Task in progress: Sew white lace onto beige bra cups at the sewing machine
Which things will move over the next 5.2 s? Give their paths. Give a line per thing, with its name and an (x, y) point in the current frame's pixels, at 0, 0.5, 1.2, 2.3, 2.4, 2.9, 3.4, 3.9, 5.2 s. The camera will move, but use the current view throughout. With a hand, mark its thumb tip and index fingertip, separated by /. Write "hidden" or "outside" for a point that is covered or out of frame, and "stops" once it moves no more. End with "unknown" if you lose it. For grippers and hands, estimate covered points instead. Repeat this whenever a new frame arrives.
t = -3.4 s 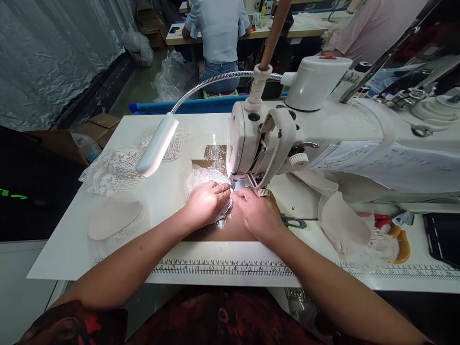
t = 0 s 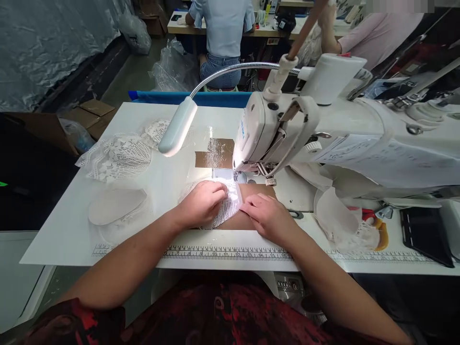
beige bra cup with white lace: (213, 202) (210, 200) (210, 200) (214, 190) (214, 188) (212, 179) (210, 173) (212, 173) (216, 193)
left hand: (221, 201)/(227, 203) (224, 208)/(237, 206) (227, 208)/(239, 207) (221, 197)/(235, 189) (221, 195)/(235, 186) (223, 190)/(235, 187) (221, 184)/(234, 179) (221, 183)/(227, 177) (223, 188)/(229, 182)
right hand: (251, 211)/(238, 209) (253, 214)/(242, 211) (254, 209)/(240, 207) (248, 205)/(240, 205) (247, 203)/(240, 203) (250, 198)/(238, 194) (249, 195)/(235, 186) (249, 193)/(235, 185) (236, 208)/(233, 207)

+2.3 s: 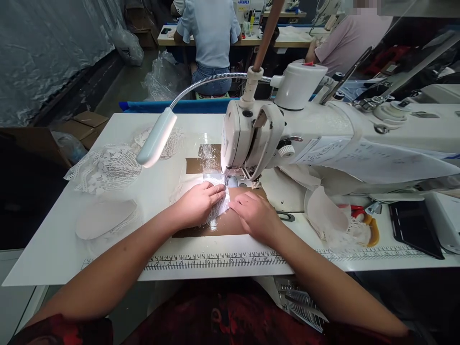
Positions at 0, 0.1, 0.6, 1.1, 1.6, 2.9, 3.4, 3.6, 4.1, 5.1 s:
beige bra cup with white lace: (205, 196) (205, 194) (203, 185) (201, 179) (202, 179) (207, 199) (207, 198) (207, 195) (207, 186) (203, 181)
left hand: (213, 202)/(226, 194) (212, 200)/(226, 191) (213, 196)/(226, 192) (212, 189)/(225, 183) (212, 188)/(218, 182) (213, 194)/(219, 187) (220, 203)/(226, 193) (221, 200)/(226, 191) (219, 196)/(227, 190) (220, 203)/(227, 197)
right hand: (240, 209)/(232, 210) (239, 207)/(232, 208) (241, 202)/(230, 198) (240, 199)/(226, 191) (240, 197)/(227, 189) (227, 213)/(224, 212) (233, 201)/(226, 197) (233, 198)/(227, 193) stops

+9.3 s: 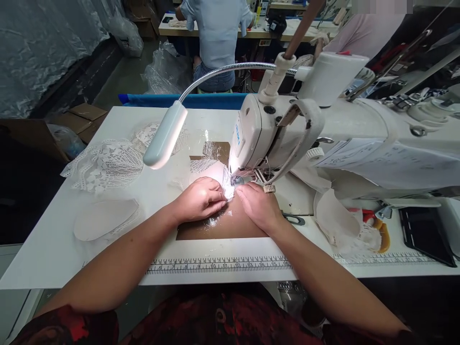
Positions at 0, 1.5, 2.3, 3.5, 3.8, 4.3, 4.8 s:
beige bra cup with white lace: (208, 176) (207, 170) (210, 173) (211, 176) (210, 175) (208, 170) (198, 168)
left hand: (227, 202)/(228, 202) (223, 184)/(217, 194) (229, 190)/(225, 200) (228, 202)/(233, 200) (228, 201)/(234, 197) (227, 192)/(233, 185) (215, 179)/(218, 171)
right hand: (241, 191)/(239, 195) (237, 192)/(230, 191) (238, 191)/(236, 195) (243, 205)/(234, 202) (243, 203)/(233, 200) (243, 199)/(232, 194) (243, 294)/(219, 290)

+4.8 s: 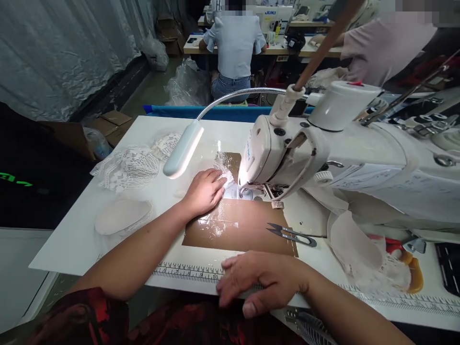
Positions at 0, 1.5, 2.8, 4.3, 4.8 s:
beige bra cup with white lace: (123, 218) (230, 230) (219, 218) (214, 210) (216, 209)
left hand: (223, 188)/(227, 181) (233, 210)/(233, 209) (235, 222)/(242, 212) (231, 213)/(244, 208) (233, 210)/(243, 204)
right hand: (243, 310)/(219, 303) (244, 224)/(242, 223) (257, 210)/(247, 209) (254, 212)/(240, 204) (251, 208)/(241, 202)

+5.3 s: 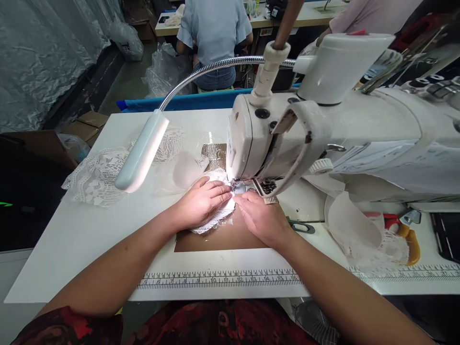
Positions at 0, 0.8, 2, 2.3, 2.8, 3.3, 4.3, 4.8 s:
beige bra cup with white lace: (209, 202) (208, 194) stops
left hand: (224, 204)/(233, 197) (223, 209)/(230, 196) (222, 214)/(229, 202) (224, 213)/(224, 209) (222, 214)/(219, 216) (222, 218)/(224, 218) (225, 222)/(224, 222) (225, 222)/(229, 217)
right hand: (246, 205)/(233, 199) (245, 202)/(234, 195) (245, 213)/(234, 209) (244, 218)/(231, 216) (241, 225)/(229, 223) (233, 230)/(228, 224) (237, 230)/(233, 228) (240, 227)/(233, 227)

